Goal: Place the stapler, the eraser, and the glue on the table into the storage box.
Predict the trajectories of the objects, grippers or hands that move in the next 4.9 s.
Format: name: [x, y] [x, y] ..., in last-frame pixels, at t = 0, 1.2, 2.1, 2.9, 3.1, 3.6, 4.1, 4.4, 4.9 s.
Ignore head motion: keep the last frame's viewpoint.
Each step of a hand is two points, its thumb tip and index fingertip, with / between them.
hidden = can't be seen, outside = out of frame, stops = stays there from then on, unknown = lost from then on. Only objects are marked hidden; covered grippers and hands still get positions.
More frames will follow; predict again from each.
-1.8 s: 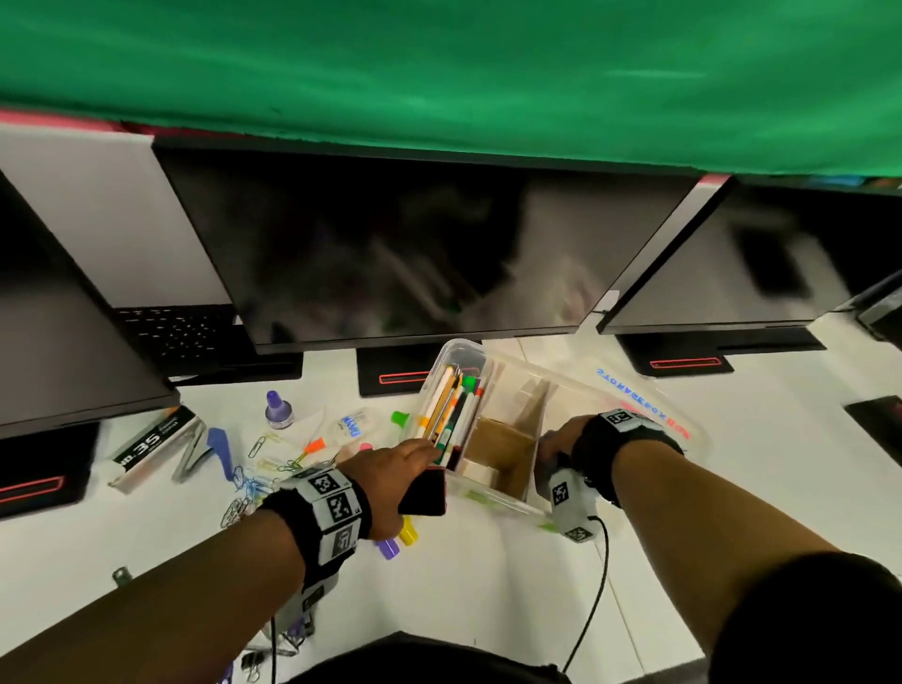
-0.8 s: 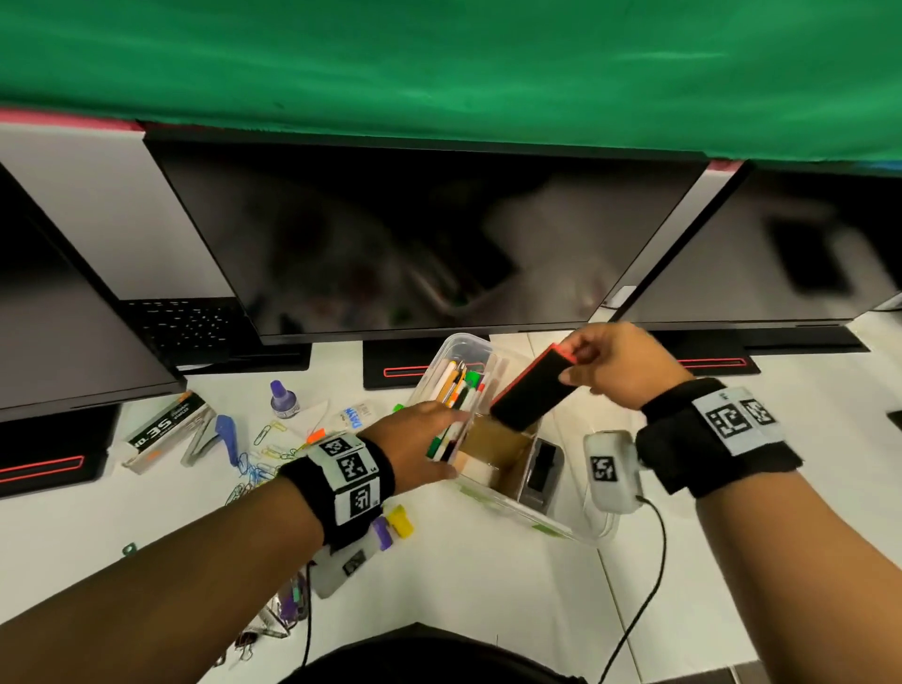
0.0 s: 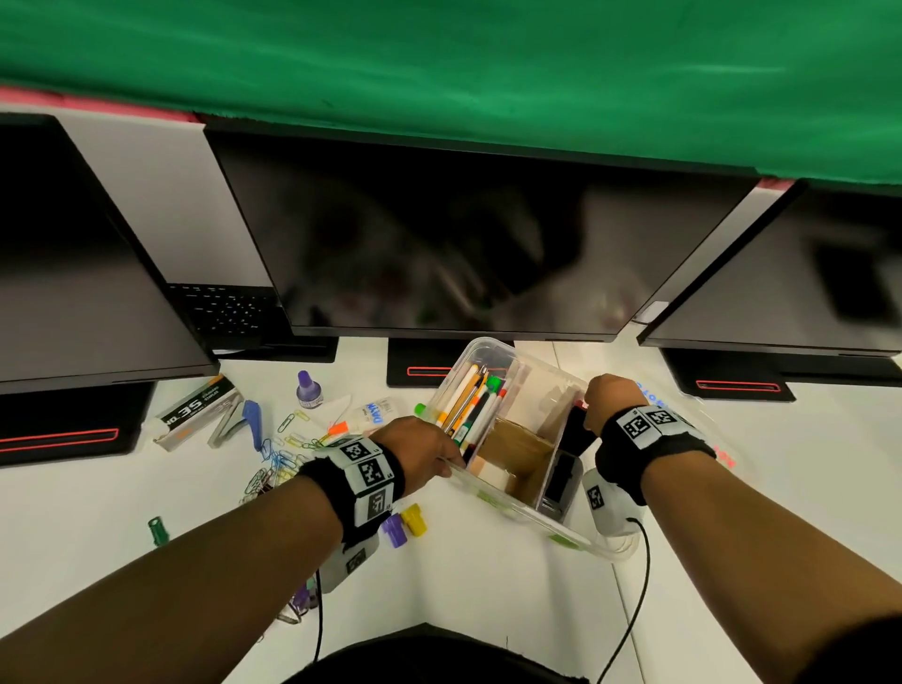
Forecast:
black and white No. 35 staple box: [194, 410] [185, 406] [178, 425] [245, 442] [305, 441] [500, 411] [603, 445] [590, 448] [600, 440]
left hand: [450, 467]/[465, 455] [158, 445]/[178, 391] [173, 466]/[172, 425] [232, 468]/[236, 415] [288, 464]/[300, 408] [413, 456]/[440, 406] [418, 454]/[449, 444] [411, 458]/[447, 441] [380, 447]/[440, 430]
right hand: [589, 415]/[597, 404] [362, 435]/[361, 398] [361, 447]/[363, 415] [401, 476]/[402, 464] [400, 458]/[404, 437] [534, 407]/[545, 384] [609, 448]/[633, 431] [590, 455]/[615, 431] [464, 461]/[466, 464]

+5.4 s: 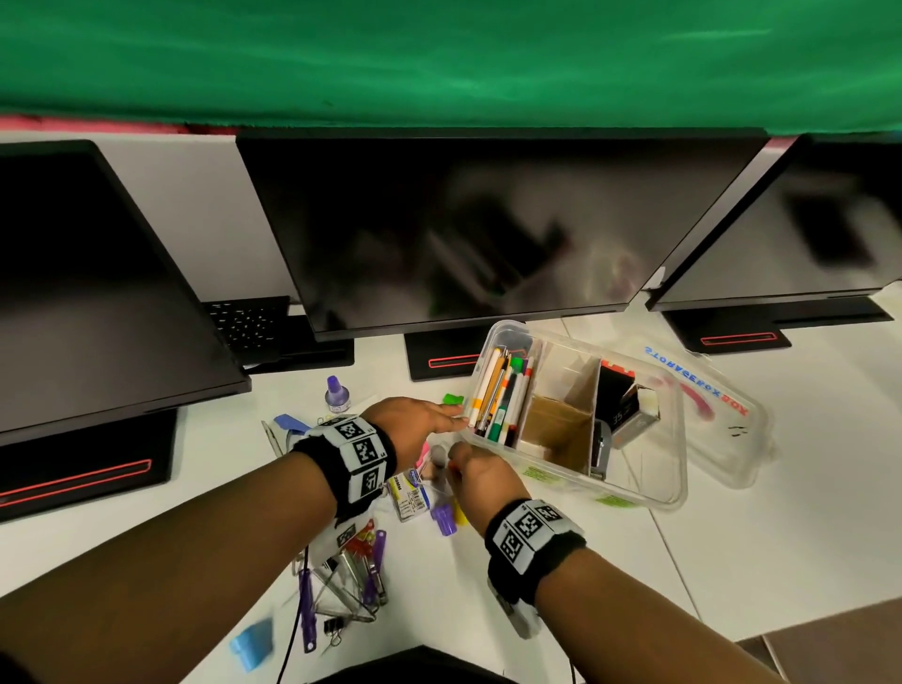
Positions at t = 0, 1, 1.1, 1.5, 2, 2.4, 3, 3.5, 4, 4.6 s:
small purple ink bottle: [335, 395] [335, 395] [335, 395] [335, 395] [340, 398] [403, 389] [609, 398] hidden hidden hidden
left hand: [418, 438]/[473, 410] [438, 460]/[478, 411] [440, 460]/[480, 411] [434, 455]/[475, 410] [336, 394]/[346, 376] [394, 378]/[402, 371] [491, 442]/[503, 430] [486, 434]/[494, 433] [413, 428]/[442, 423] [250, 586]/[257, 558]
right hand: [448, 465]/[446, 480] [632, 460]/[637, 454] [634, 459]/[641, 451] [632, 427]/[636, 427] [589, 412]/[585, 404] [447, 416]/[448, 384] [592, 405]/[594, 408] [622, 458]/[629, 450] [598, 412]/[600, 418] [413, 499]/[388, 464]

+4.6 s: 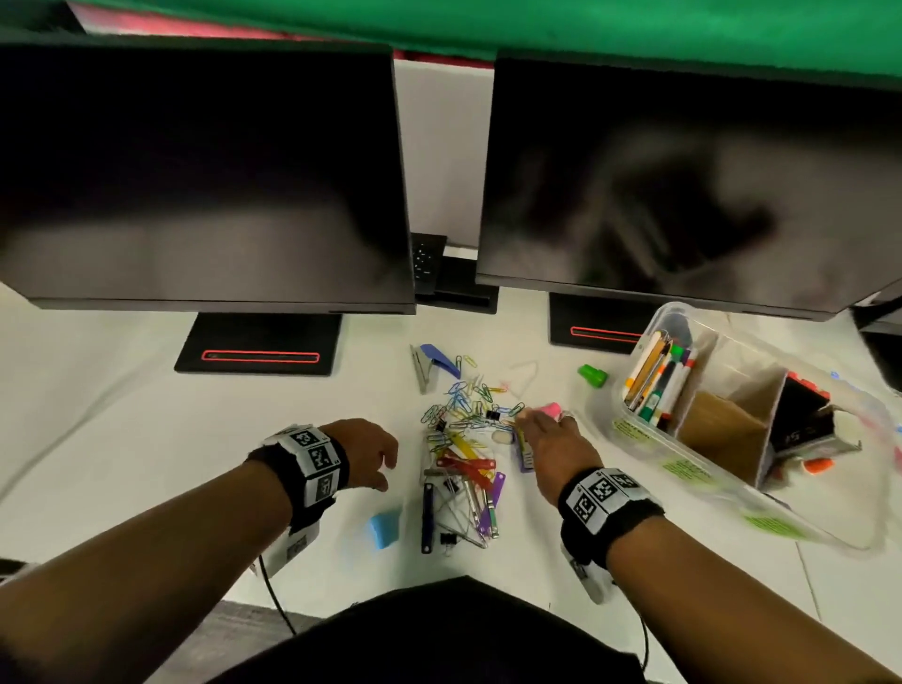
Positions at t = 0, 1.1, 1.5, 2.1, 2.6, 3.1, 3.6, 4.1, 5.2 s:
small blue and yellow staple box: [524, 450] [556, 444] [785, 438] [775, 487] [788, 494] [788, 494] hidden hidden hidden
blue stapler: [434, 362] [448, 363] [430, 374] [556, 333] [763, 388] [833, 457] hidden hidden [769, 451]
small yellow stamp: [639, 466] [639, 466] [639, 466] [639, 466] [639, 466] [639, 466] [639, 466] [639, 466] [614, 439]
small purple stamp: [604, 471] [604, 471] [604, 471] [604, 471] [604, 471] [604, 471] [604, 471] [604, 471] [530, 464]
left hand: [389, 481]/[394, 460] [439, 385]/[456, 351] [419, 374]/[433, 359] [540, 325]/[568, 312] [735, 385]/[786, 365] [710, 403]/[744, 365] [600, 367]/[625, 341] [472, 398]/[492, 391] [519, 473]/[533, 462]
right hand: [541, 454]/[520, 415] [551, 466]/[558, 412] [759, 466]/[777, 408] [778, 494]/[773, 493] [808, 419]/[793, 432] [815, 434]/[845, 460] [781, 461]/[779, 463] [665, 416]/[672, 425] [569, 461]/[561, 454]

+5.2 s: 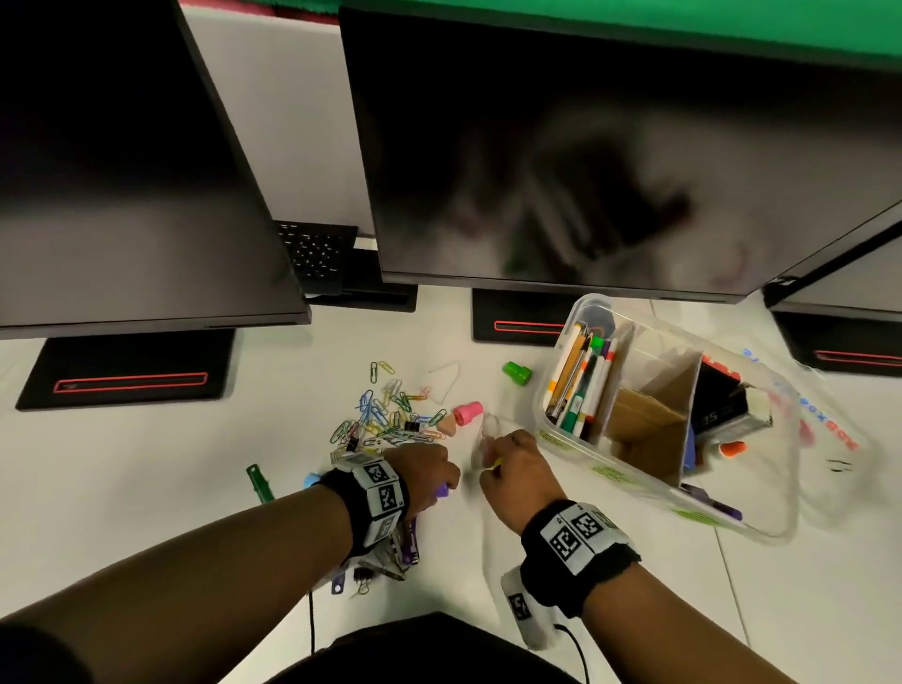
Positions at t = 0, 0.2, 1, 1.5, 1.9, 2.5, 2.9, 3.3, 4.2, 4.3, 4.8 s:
small yellow stamp: [524, 454] [528, 447] [601, 442] stops
small purple stamp: [441, 489] [479, 424] hidden hidden hidden hidden [579, 442] stops
small pink stamp: [468, 412] [468, 412] [468, 412] [477, 409] [474, 406] [541, 383] [584, 442] stops
small green stamp: [517, 372] [517, 372] [517, 372] [517, 372] [517, 372] [517, 372] [517, 372] [517, 372] [539, 356] [541, 353] [558, 341]
clear plastic storage box: [668, 419] [668, 419] [668, 419] [668, 419] [668, 419] [668, 419] [668, 419] [651, 419] [647, 418] [648, 419] [656, 418]
small brownish eraser: [491, 448] [491, 448] [491, 448] [533, 442] [571, 437] [637, 428] hidden hidden hidden hidden hidden
left hand: [439, 491]/[456, 475] [480, 433]/[496, 401] [479, 389]/[495, 380] [462, 428]/[476, 398] [457, 424]/[478, 406] [554, 387]/[568, 375] [601, 403]/[623, 393] [489, 384]/[497, 378] [532, 376]/[516, 376] [527, 380]/[513, 378] [571, 351]/[556, 341]
right hand: [489, 474]/[482, 465] [512, 455]/[506, 434] [591, 472]/[593, 463] [488, 461]/[476, 435] [490, 460]/[484, 454] [635, 433]/[636, 421] [636, 459]/[638, 437] [598, 483]/[597, 475] [605, 487]/[596, 482] [607, 486]/[596, 483] [612, 480]/[601, 477]

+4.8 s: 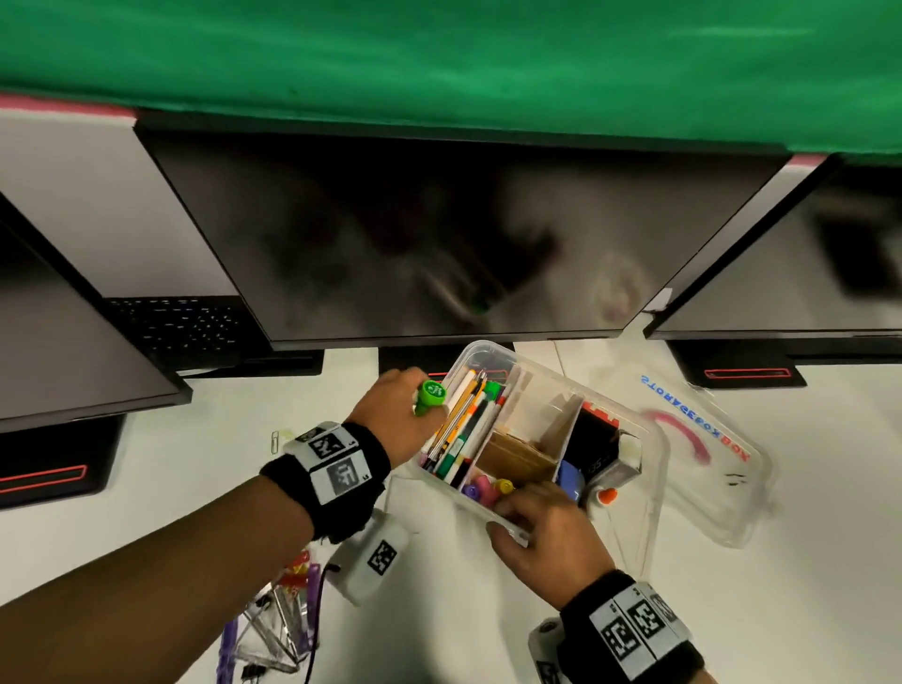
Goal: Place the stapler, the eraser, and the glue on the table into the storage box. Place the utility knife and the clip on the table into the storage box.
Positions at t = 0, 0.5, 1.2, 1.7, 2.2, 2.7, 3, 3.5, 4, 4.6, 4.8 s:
small green stamp: [430, 395] [510, 506] hidden hidden hidden hidden hidden hidden hidden hidden hidden
small light blue stamp: hidden hidden [199, 579] [199, 579] [222, 563] [463, 471] [483, 493] hidden hidden hidden hidden
green paper fastener strip: [132, 589] [132, 589] [132, 589] [132, 589] hidden hidden hidden hidden [146, 613] [164, 585] [168, 585]
bunch of purple and silver fastener strips: [308, 609] [308, 609] [308, 609] [308, 609] [308, 609] [308, 609] [308, 609] [308, 609] [288, 581] [345, 560] [350, 558]
small whitish oval eraser: hidden hidden [311, 526] [329, 527] [347, 528] [524, 497] hidden hidden hidden hidden hidden
left hand: [446, 403]/[434, 394] [489, 471]/[501, 444] [183, 523]/[204, 507] [115, 611]/[151, 560] [223, 573]/[229, 547] [466, 480]/[487, 441] [472, 475]/[510, 446] [220, 522]/[248, 510] [163, 607]/[177, 541] [169, 595]/[154, 554] [167, 588]/[162, 573]
right hand: [489, 530]/[488, 526] [523, 546]/[517, 539] [361, 569]/[346, 561] [351, 540]/[321, 510] [373, 546]/[361, 539] [524, 496]/[516, 484] [529, 514]/[517, 477] [328, 608]/[325, 573] [309, 599]/[280, 556] [355, 544]/[346, 531] [344, 543]/[363, 518]

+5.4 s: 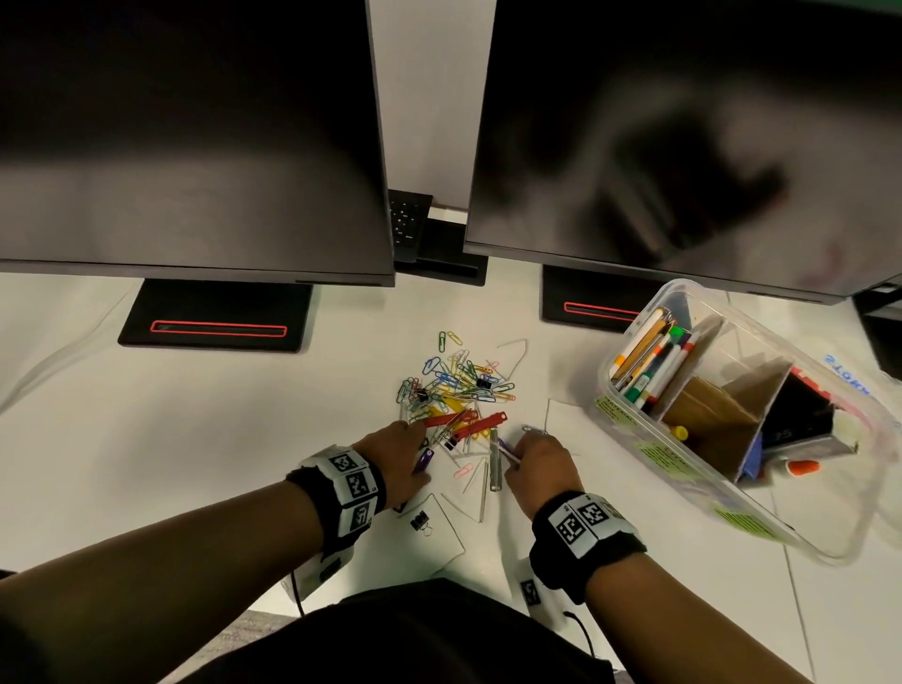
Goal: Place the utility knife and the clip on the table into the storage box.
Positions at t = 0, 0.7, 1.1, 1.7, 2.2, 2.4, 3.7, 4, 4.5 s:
dark purple paper fastener strip: [420, 464] [404, 421] [384, 407] [389, 387] [688, 333] [738, 340] hidden hidden hidden
bunch of purple and silver fastener strips: [510, 454] [543, 453] [533, 443] [510, 457] [732, 359] [743, 391] [737, 386] stops
left hand: [429, 466]/[423, 428] [408, 423]/[400, 419] [394, 414]/[379, 414] [384, 395]/[377, 396] [652, 341]/[665, 345] [714, 351]/[698, 350] [447, 459]/[452, 460] [445, 515]/[460, 501] [448, 497]/[454, 498]
right hand: [517, 457]/[515, 451] [546, 452]/[534, 447] [522, 439]/[518, 442] [506, 445]/[519, 462] [721, 354]/[700, 361] [759, 377]/[750, 386] [512, 433]/[518, 447] [502, 438]/[511, 434] [525, 441]/[513, 429]

